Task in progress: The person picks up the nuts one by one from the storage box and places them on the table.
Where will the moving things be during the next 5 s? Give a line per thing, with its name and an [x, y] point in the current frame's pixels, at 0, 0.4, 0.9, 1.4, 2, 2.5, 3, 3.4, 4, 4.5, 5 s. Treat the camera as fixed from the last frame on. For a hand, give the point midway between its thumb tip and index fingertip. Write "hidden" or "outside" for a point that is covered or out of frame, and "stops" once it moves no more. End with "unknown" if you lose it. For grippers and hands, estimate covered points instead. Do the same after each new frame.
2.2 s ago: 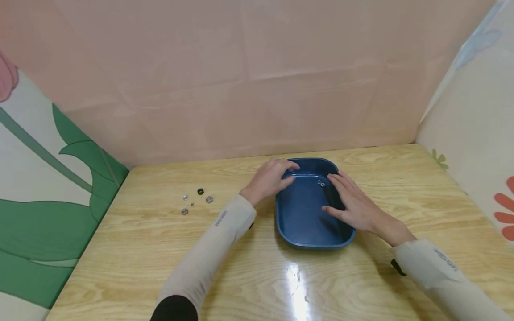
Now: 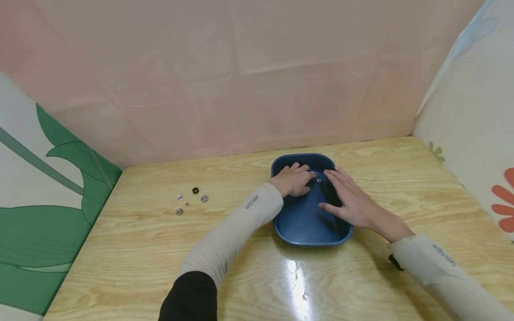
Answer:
small silver hex nut: [312, 183] [311, 184] [311, 184] [313, 182] [307, 178] [295, 176] [283, 178] [274, 178] [256, 184] [240, 191] [230, 198]
left hand: [324, 182] [321, 184] [322, 185] [323, 184] [318, 179] [306, 177] [294, 178] [286, 180] [266, 185] [250, 193] [241, 199]

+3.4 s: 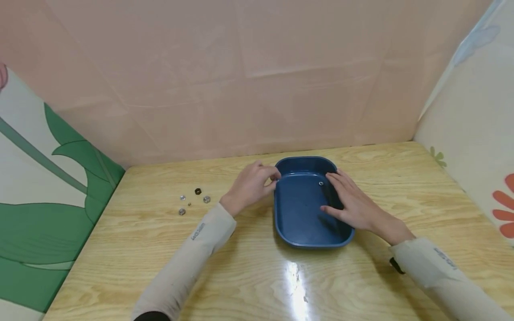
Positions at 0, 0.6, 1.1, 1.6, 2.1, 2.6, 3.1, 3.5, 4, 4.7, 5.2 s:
small silver hex nut: [276, 180] [258, 185] [242, 192] [232, 198] [223, 203] [215, 205] [207, 208] [204, 212] [204, 215] hidden hidden
left hand: [288, 181] [268, 186] [252, 194] [243, 200] [234, 204] [225, 208] [217, 212] [214, 215] [214, 218] [221, 209] [230, 204]

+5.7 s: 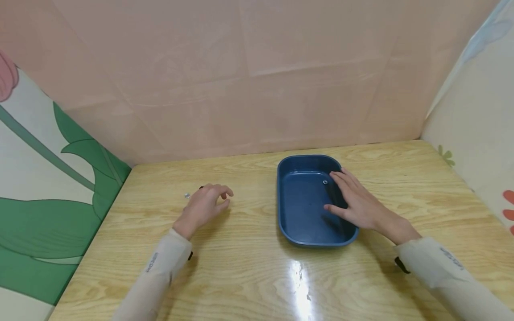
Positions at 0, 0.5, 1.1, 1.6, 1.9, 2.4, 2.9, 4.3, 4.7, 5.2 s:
left hand: [240, 199] [249, 195] [259, 189] [274, 187] [283, 185] [296, 182] [305, 180] [326, 178] [333, 181] [336, 183]

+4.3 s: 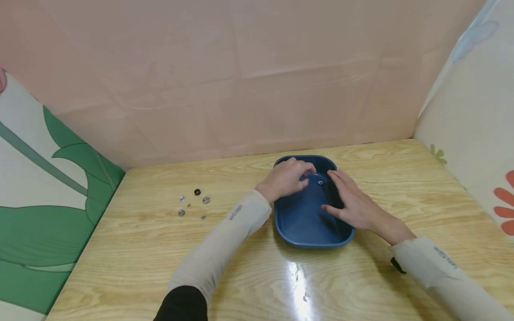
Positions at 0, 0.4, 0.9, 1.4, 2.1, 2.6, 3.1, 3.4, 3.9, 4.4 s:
left hand: [321, 178] [328, 181] [331, 183] [331, 188] [331, 190] [326, 191] [326, 191] [327, 192] [328, 191] [323, 188]

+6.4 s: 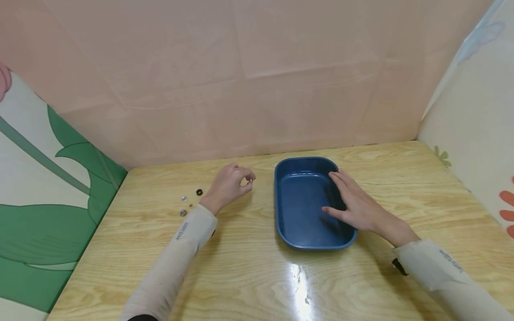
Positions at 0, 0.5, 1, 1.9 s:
silver hex nut: hidden [246, 187] [240, 193] [236, 196]

